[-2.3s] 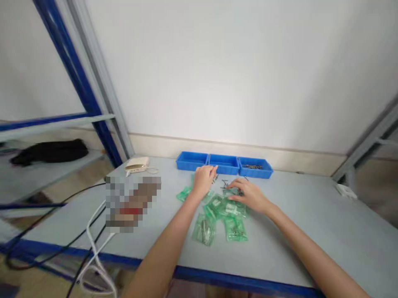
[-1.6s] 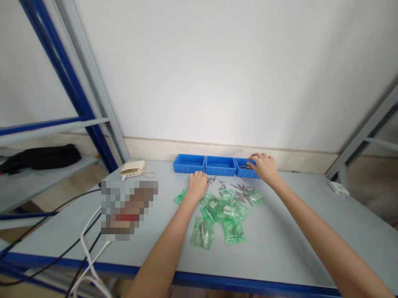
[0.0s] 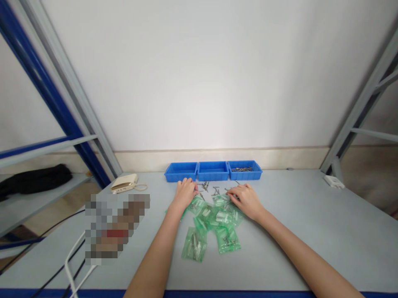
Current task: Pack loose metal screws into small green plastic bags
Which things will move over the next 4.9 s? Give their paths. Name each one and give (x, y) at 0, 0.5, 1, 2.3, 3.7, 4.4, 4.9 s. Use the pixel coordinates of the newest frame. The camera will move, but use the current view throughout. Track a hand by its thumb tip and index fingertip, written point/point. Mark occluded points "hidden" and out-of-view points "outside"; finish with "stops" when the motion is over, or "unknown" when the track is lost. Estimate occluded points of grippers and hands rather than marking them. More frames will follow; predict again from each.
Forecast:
small metal screw: (201, 195) (222, 191) (224, 190) (225, 190) (226, 190) hidden hidden
left hand: (197, 191)/(196, 190) (221, 190)/(222, 191) (225, 193)/(225, 194) (227, 192)/(226, 193) (226, 191)/(223, 197) (212, 193)/(208, 189) (212, 189)/(210, 190)
right hand: (229, 194)/(228, 196) (228, 194)/(226, 191) (229, 192)/(229, 193) (230, 192)/(227, 194) (230, 192)/(227, 192) (246, 166)/(248, 160) (228, 190)/(223, 187)

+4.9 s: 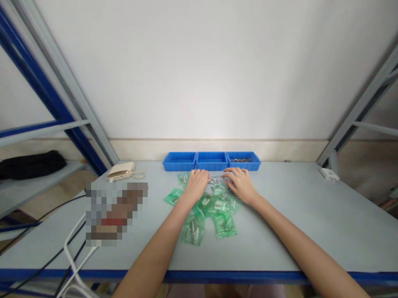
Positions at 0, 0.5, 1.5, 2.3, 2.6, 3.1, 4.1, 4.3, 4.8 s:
thin metal pin: hidden (224, 179) (226, 178) (225, 180) (225, 180) (225, 179) (225, 179) (226, 179) (231, 168)
small metal screw: hidden (219, 180) (221, 179) (221, 180) (222, 180) (222, 179) (222, 179) (223, 179) (228, 168)
left hand: (210, 179)/(209, 180) (219, 180)/(220, 182) (222, 179)/(222, 185) (221, 179)/(222, 183) (222, 179)/(222, 186) (221, 179)/(221, 187) (222, 177)/(223, 188) (223, 179)/(224, 183) (205, 171)/(202, 168)
right hand: (227, 181)/(222, 178) (225, 182)/(222, 180) (227, 178)/(227, 180) (227, 179)/(226, 181) (228, 180)/(226, 181) (227, 180)/(225, 179) (226, 179)/(226, 182) (227, 178)/(228, 186) (233, 166)/(233, 169)

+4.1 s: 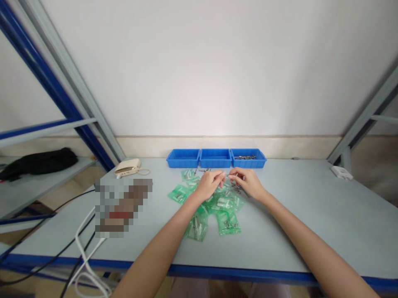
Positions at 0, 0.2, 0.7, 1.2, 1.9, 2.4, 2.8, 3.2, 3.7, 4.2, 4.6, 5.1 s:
thin metal pin: (229, 175) (230, 176) (235, 165) hidden hidden hidden hidden hidden hidden hidden hidden hidden
small metal screw: (226, 175) (227, 176) (232, 164) hidden hidden hidden hidden hidden hidden hidden hidden hidden
left hand: (226, 174)/(226, 184) (227, 176)/(227, 180) (208, 168)/(206, 164) (209, 178)/(209, 178) (201, 176)/(203, 177) (199, 179)/(203, 174) (198, 179)/(202, 175) (218, 173)/(223, 166) (221, 176)/(223, 176) (223, 175)/(224, 176) (224, 174)/(224, 178) (223, 173)/(221, 180)
right hand: (229, 176)/(229, 179) (231, 175)/(232, 183) (237, 163)/(237, 166) (231, 174)/(227, 165) (229, 180)/(226, 180) (230, 181)/(227, 182) (229, 181)/(226, 183) (228, 178)/(224, 168) (230, 175)/(230, 181) (231, 174)/(229, 177) (228, 176)/(227, 183) (228, 174)/(225, 175)

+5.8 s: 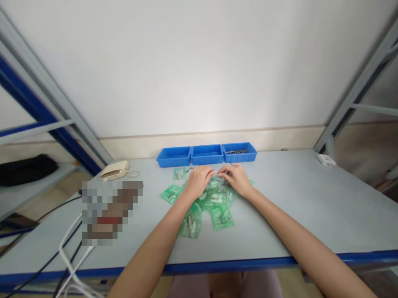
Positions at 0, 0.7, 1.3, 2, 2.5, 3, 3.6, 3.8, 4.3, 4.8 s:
thin metal pin: (217, 174) (219, 173) (223, 164) hidden hidden hidden hidden hidden hidden hidden
small metal screw: (215, 174) (216, 173) (219, 164) hidden hidden hidden hidden hidden hidden hidden
left hand: (215, 172)/(213, 175) (217, 174)/(217, 176) (206, 166)/(204, 175) (187, 168)/(188, 169) (216, 175)/(215, 175) (217, 174)/(216, 174) (216, 174)/(216, 177) (216, 174)/(214, 179) stops
right hand: (217, 175)/(217, 175) (218, 174)/(218, 180) (225, 163)/(225, 168) (230, 166)/(226, 163) (221, 171)/(222, 173) (222, 171)/(220, 173) (220, 173)/(219, 176) (219, 174)/(219, 175) stops

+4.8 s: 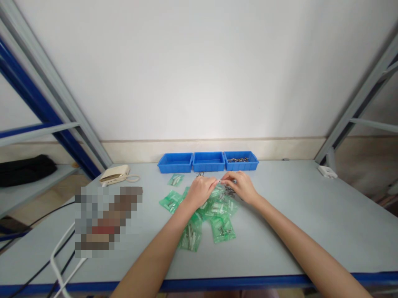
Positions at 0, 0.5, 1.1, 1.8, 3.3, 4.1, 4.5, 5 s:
thin metal pin: (221, 181) (234, 157) hidden hidden hidden hidden hidden hidden
small metal screw: (218, 182) (231, 158) hidden hidden hidden hidden hidden hidden
left hand: (218, 182)/(214, 188) (194, 173)/(192, 171) (192, 178)/(193, 179) (183, 177)/(186, 174) (216, 178)/(215, 184) (216, 180)/(216, 183) (219, 181)/(218, 181) (219, 182)/(219, 182)
right hand: (221, 181)/(222, 182) (234, 156)/(235, 156) (236, 166)/(232, 164) (230, 174)/(227, 175) (219, 183)/(219, 183) (221, 179)/(217, 180) (222, 179)/(220, 182) (221, 179)/(221, 183)

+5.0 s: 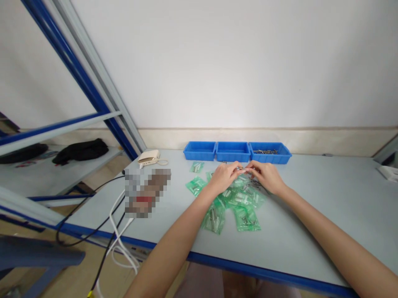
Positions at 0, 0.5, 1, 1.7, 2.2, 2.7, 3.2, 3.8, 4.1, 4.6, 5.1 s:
thin metal pin: (244, 170) (243, 169) (243, 169) (243, 168) (243, 167) (243, 169) (244, 169) (251, 156) hidden hidden hidden
small metal screw: (241, 170) (240, 169) (239, 169) (240, 168) (240, 167) (240, 169) (240, 169) (248, 155) hidden hidden hidden
left hand: (244, 172)/(243, 171) (241, 169)/(237, 177) (241, 169)/(239, 173) (240, 169)/(237, 176) (241, 171)/(241, 172) (241, 170)/(241, 172) (242, 171)/(241, 172) (224, 158)/(225, 170) (224, 164)/(220, 163) (217, 170)/(216, 167) (216, 169)/(216, 167)
right hand: (246, 169)/(246, 173) (246, 170)/(243, 170) (245, 170)/(243, 170) (247, 171)/(243, 169) (248, 169)/(241, 167) (247, 169)/(244, 172) (246, 169)/(245, 173) (253, 157)/(251, 157) (271, 146)/(269, 144) (257, 167)/(254, 167) (257, 168)/(254, 168)

